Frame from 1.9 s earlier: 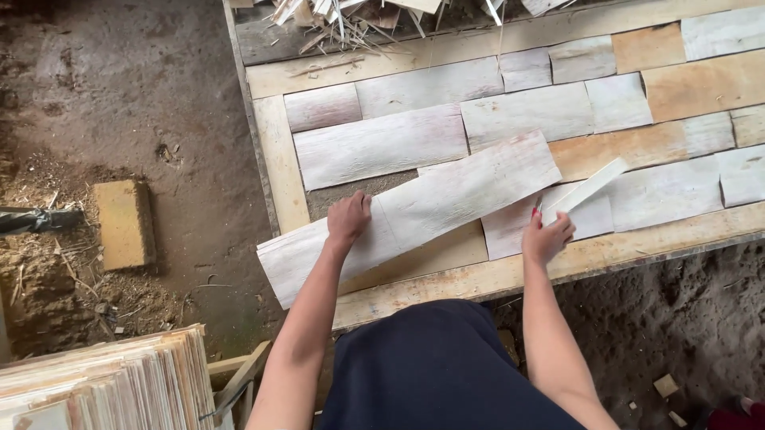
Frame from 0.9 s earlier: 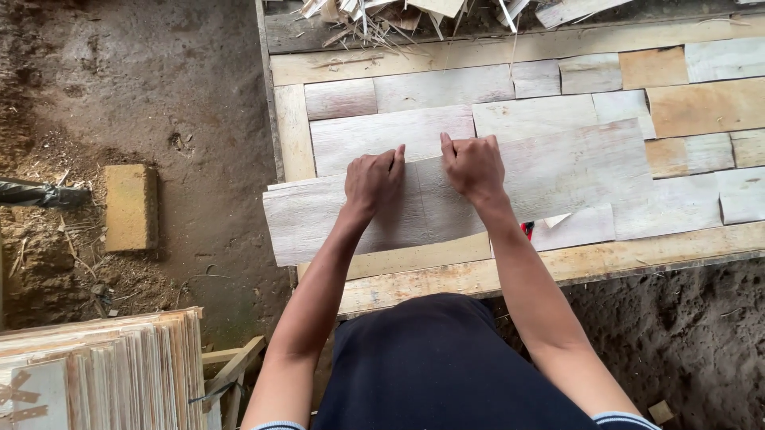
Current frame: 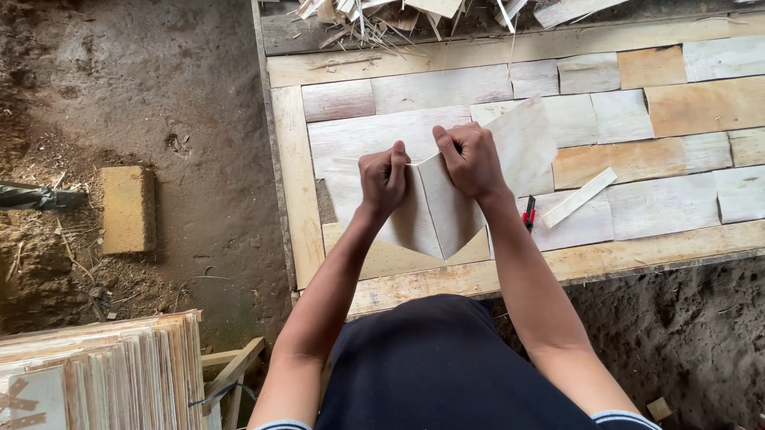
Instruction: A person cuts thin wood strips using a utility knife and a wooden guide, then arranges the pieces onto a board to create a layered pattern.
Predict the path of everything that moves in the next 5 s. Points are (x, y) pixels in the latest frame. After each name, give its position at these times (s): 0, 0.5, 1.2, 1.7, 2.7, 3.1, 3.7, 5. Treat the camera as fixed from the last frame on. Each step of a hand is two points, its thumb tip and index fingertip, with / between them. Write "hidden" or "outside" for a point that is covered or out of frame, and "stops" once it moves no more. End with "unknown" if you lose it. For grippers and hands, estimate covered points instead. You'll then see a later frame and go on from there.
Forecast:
long pale wood veneer sheet: (452, 193) (445, 197) (452, 145) (437, 175) (430, 189) stops
red utility knife: (528, 219) (528, 219) (528, 219) (528, 219) (529, 221) (529, 187) (396, 141) (387, 176)
left hand: (396, 140)/(404, 172) (403, 154)/(421, 178) (376, 179)/(371, 169) (367, 196)/(353, 183) (373, 206)/(363, 182) stops
right hand: (439, 125)/(453, 164) (433, 134)/(453, 166) (440, 171)/(442, 181) (431, 201)/(430, 212) (518, 233)/(534, 231) (513, 210)/(521, 207) (397, 197)/(400, 195) (405, 220)/(405, 213)

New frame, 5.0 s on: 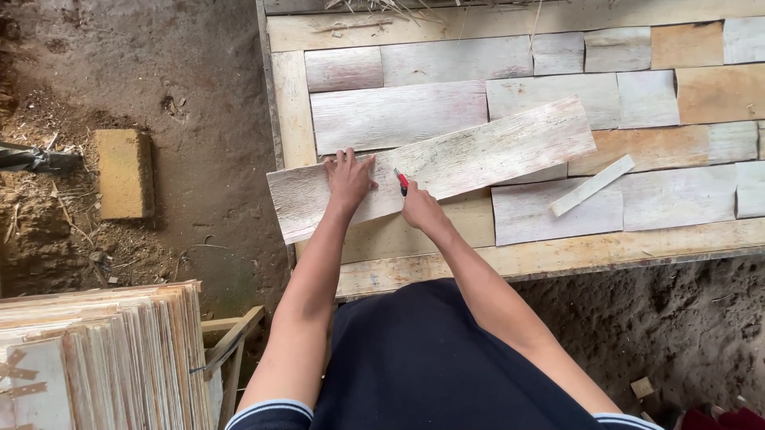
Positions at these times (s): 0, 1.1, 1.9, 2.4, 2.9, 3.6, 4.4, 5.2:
long pale wood veneer sheet: (435, 167) (432, 168) (434, 168) (436, 168) (440, 168) (436, 169) (430, 169) (474, 166)
red utility knife: (403, 183) (409, 184) (394, 159) (399, 174) (405, 183) (408, 206) (591, 216) (695, 232)
left hand: (375, 186)/(372, 160) (374, 186)/(372, 159) (375, 187)/(373, 161) (376, 187)/(373, 163) (375, 187)/(373, 163) (376, 188)/(372, 162) (378, 159)/(364, 157) (410, 147)/(394, 156)
right hand: (410, 204)/(410, 196) (415, 203)/(418, 194) (392, 173)/(402, 176) (396, 189)/(405, 191) (402, 196)/(406, 200) (405, 219)/(412, 219) (566, 226)/(582, 227) (484, 132)/(489, 118)

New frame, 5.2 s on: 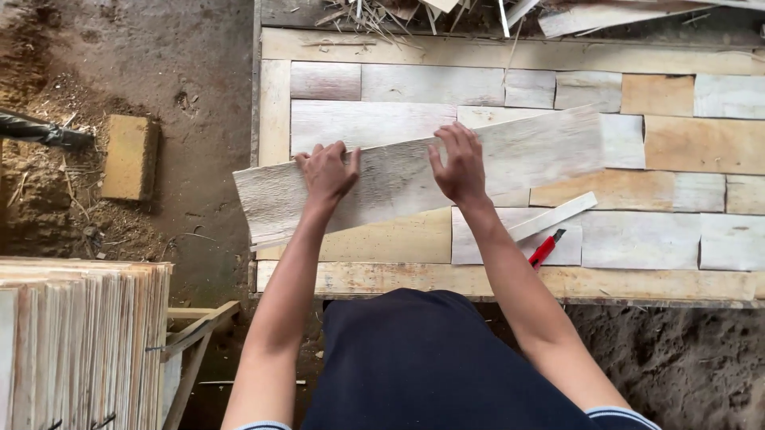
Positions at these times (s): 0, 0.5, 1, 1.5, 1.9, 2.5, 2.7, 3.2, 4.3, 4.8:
long pale wood veneer sheet: (421, 177) (464, 185) (468, 182) (478, 181) (479, 182) (479, 185) (479, 186) (493, 184) (469, 188) (477, 188)
left hand: (361, 151)/(348, 159) (389, 149)/(367, 164) (398, 141)/(375, 155) (404, 138)/(381, 152) (409, 137)/(385, 152) (412, 139)/(392, 155) (415, 138)/(393, 153) (419, 140)/(389, 154) (445, 126)/(434, 151) (451, 124)/(437, 149)
right hand: (431, 146)/(436, 133) (451, 132)/(456, 159) (466, 126)/(471, 156) (477, 125)/(480, 154) (483, 127)/(485, 155) (486, 131)/(486, 156) (486, 131)/(488, 155) (488, 128)/(483, 153) (496, 119)/(496, 153) (507, 112)/(503, 149)

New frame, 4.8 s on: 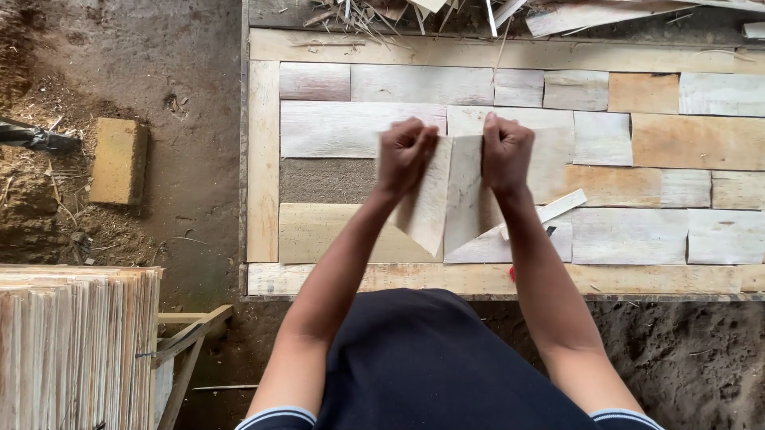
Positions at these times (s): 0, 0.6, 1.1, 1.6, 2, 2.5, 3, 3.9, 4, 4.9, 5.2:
long pale wood veneer sheet: (464, 189) (503, 193) (477, 180) (419, 192) (420, 187) (420, 187) (402, 169) (405, 158) stops
red utility knife: (532, 251) (532, 251) (532, 251) (532, 251) (536, 246) (532, 250) (467, 200) (353, 152) (351, 150) stops
left hand: (436, 125)/(423, 151) (407, 148)/(387, 157) (383, 185)/(380, 164) (364, 214)/(363, 180) (370, 229)/(361, 176) (363, 240)/(360, 176) (350, 225)/(349, 167) stops
right hand: (492, 113)/(489, 150) (446, 148)/(465, 156) (436, 158)/(449, 155) (455, 158)/(456, 154) (520, 245)/(547, 246) (527, 246)/(536, 249) (468, 205)/(462, 201) (366, 171)/(374, 177) (363, 170)/(372, 176) (357, 170)/(367, 174) (354, 169)/(365, 174)

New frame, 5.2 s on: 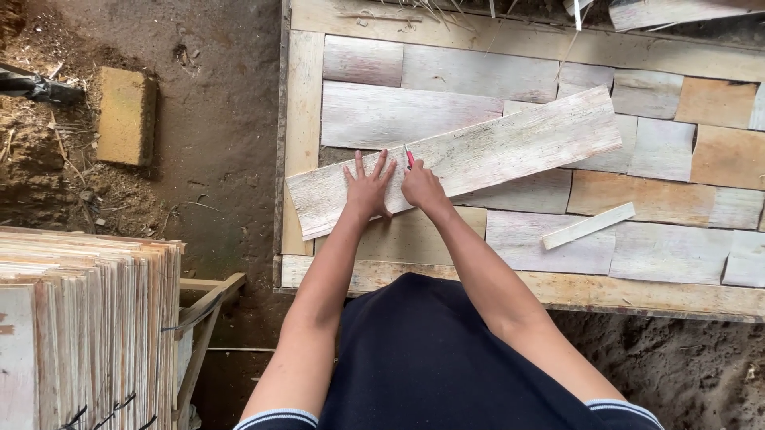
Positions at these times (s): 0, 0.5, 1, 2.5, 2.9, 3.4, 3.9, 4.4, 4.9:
long pale wood veneer sheet: (457, 161) (458, 162) hidden (449, 165) (465, 168) (522, 184) (524, 185) (432, 193) (433, 189)
red utility knife: (410, 159) (411, 169) (414, 177) (527, 240) (526, 246) hidden hidden hidden (525, 247)
right hand: (406, 170)/(415, 174) (407, 179)/(417, 182) (408, 187)/(419, 189) (513, 247)/(528, 247) (493, 201)/(489, 206) (536, 195)/(536, 184) (520, 205)/(532, 197) (485, 217)/(487, 217) (514, 245)/(524, 239)

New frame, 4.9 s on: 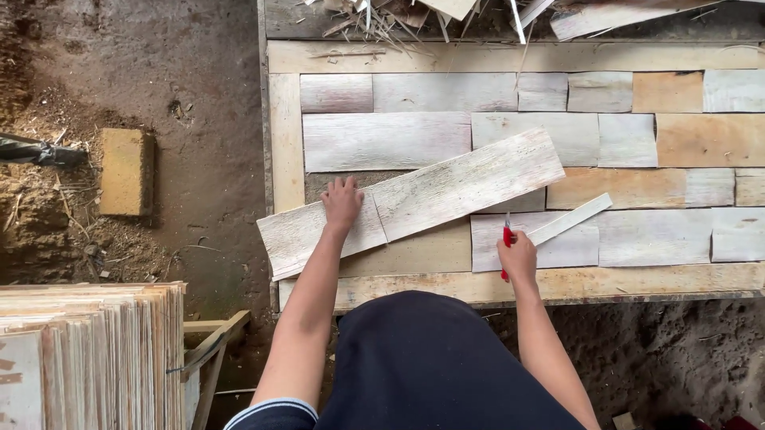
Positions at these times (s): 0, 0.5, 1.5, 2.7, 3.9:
red utility knife: (507, 245) (382, 200) (372, 198) (371, 199) (370, 204)
left hand: (362, 195)/(355, 189) (375, 241)/(360, 196) (372, 251)/(360, 194) stops
right hand: (496, 244)/(506, 238) (375, 200)/(387, 207) (368, 207)/(379, 205) (367, 209)/(379, 208) (368, 217)/(378, 212)

